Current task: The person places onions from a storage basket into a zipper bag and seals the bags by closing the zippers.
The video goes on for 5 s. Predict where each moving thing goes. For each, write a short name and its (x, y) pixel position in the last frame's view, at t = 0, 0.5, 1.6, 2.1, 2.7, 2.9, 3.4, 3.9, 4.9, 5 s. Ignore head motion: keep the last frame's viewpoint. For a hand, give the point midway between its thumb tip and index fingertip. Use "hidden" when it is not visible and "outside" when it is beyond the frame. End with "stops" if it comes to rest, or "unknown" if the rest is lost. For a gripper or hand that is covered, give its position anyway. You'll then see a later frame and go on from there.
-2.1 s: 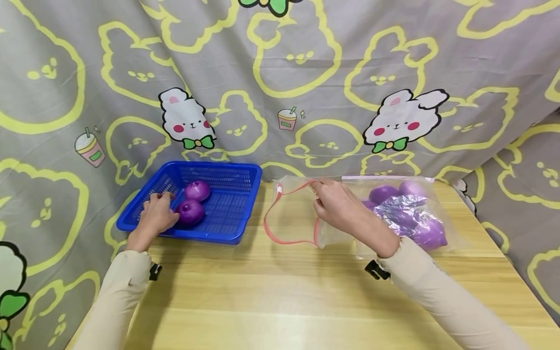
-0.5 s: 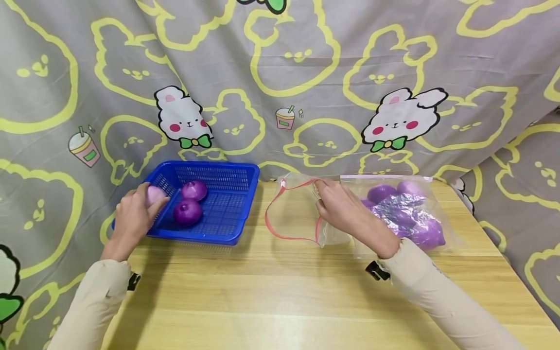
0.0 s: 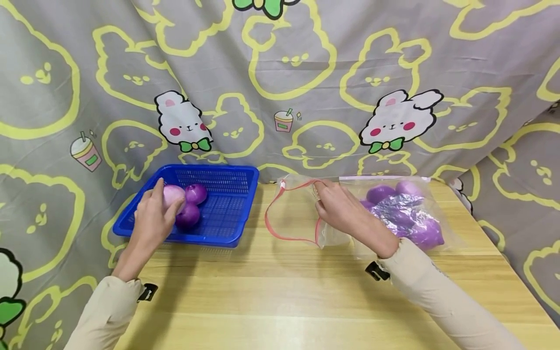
pale purple onion: (172, 197) (203, 202) (293, 220) (297, 218) (312, 221) stops
clear bag with red zipper: (306, 213) (308, 212) (311, 213) (314, 213) (313, 209) (310, 207) (308, 209) (306, 206) (300, 203) (300, 203)
left hand: (169, 189) (201, 196) (292, 219) (293, 215) (291, 239) (286, 238) (278, 231) (235, 221) (194, 207) (194, 206)
right hand: (320, 198) (320, 198) (318, 197) (323, 198) (333, 187) (333, 185) (331, 192) (321, 180) (309, 177) (309, 178)

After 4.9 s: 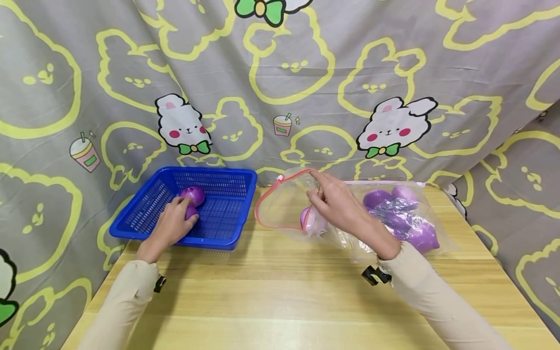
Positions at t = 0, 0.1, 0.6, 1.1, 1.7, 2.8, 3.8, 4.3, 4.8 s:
dark purple onion: (188, 213) (188, 212) (190, 216) (191, 209) (193, 204) (208, 198) (244, 208) (266, 220) (275, 222)
left hand: (193, 209) (192, 208) (190, 220) (194, 209) (194, 204) (212, 197) (250, 213) (272, 225) (277, 225)
right hand: (308, 180) (308, 180) (307, 184) (307, 186) (306, 188) (306, 190) stops

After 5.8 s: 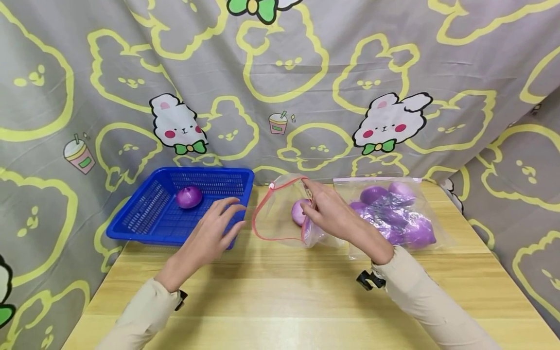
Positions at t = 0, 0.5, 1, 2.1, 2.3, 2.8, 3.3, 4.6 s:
purple onion: (189, 197) (189, 197) (193, 198) (197, 203) (199, 203) (201, 200) (205, 197) (275, 213)
left hand: (244, 217) (227, 205) (206, 195) (199, 202) (200, 203) (200, 199) (203, 198) (277, 219)

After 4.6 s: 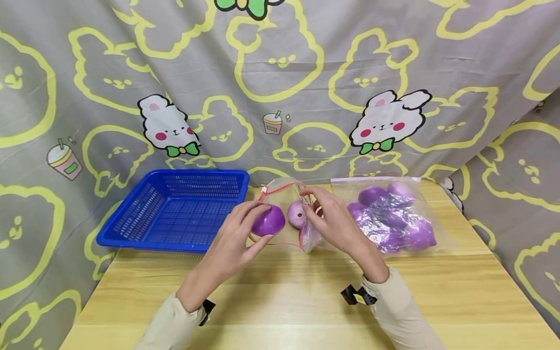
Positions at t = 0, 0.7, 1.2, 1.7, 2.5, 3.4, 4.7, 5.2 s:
pale purple onion: (297, 214) (297, 214) (297, 214) (297, 214) (279, 249) (275, 273) stops
dark purple onion: (310, 234) (310, 234) (310, 234) (310, 234) (316, 249) (318, 265) stops
purple onion: (268, 220) (295, 230) (295, 230) (295, 230) (294, 233) (292, 249) stops
clear bag with red zipper: (289, 215) (292, 217) (290, 222) (295, 224) (291, 226) (287, 245) stops
left hand: (271, 224) (274, 225) (266, 211) (261, 206) (217, 196) (231, 208) (228, 208) (226, 205)
right hand: (302, 201) (305, 200) (311, 203) (318, 252) (355, 204) (235, 205) (268, 199) (303, 196)

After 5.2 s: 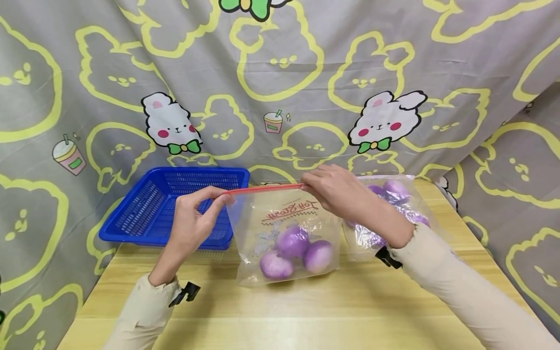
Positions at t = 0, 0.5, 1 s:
right hand: (304, 191) (337, 188) (349, 187)

